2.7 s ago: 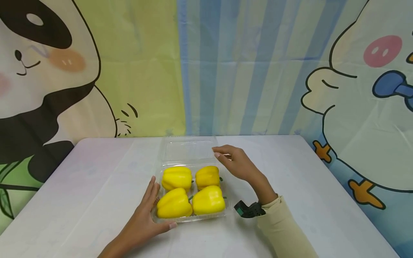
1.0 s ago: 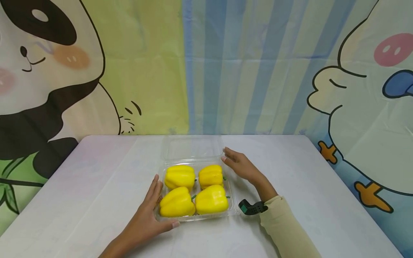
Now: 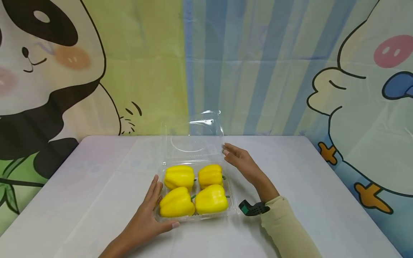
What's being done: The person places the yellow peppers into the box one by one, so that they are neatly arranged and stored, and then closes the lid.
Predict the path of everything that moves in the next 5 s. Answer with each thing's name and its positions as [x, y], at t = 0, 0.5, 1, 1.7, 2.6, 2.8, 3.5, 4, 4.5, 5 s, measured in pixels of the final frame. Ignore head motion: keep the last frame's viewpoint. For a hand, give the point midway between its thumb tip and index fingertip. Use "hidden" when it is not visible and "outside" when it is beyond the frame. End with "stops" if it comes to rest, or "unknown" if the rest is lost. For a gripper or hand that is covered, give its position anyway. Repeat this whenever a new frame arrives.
clear plastic box with hinged lid: [194, 180] [194, 178] [194, 178] [193, 180] [194, 186] [195, 188] [194, 190] stops
right hand: [223, 148] [225, 146] [226, 142] [228, 138] [230, 151] [232, 156] [232, 181] [230, 188] [231, 194] [230, 196]

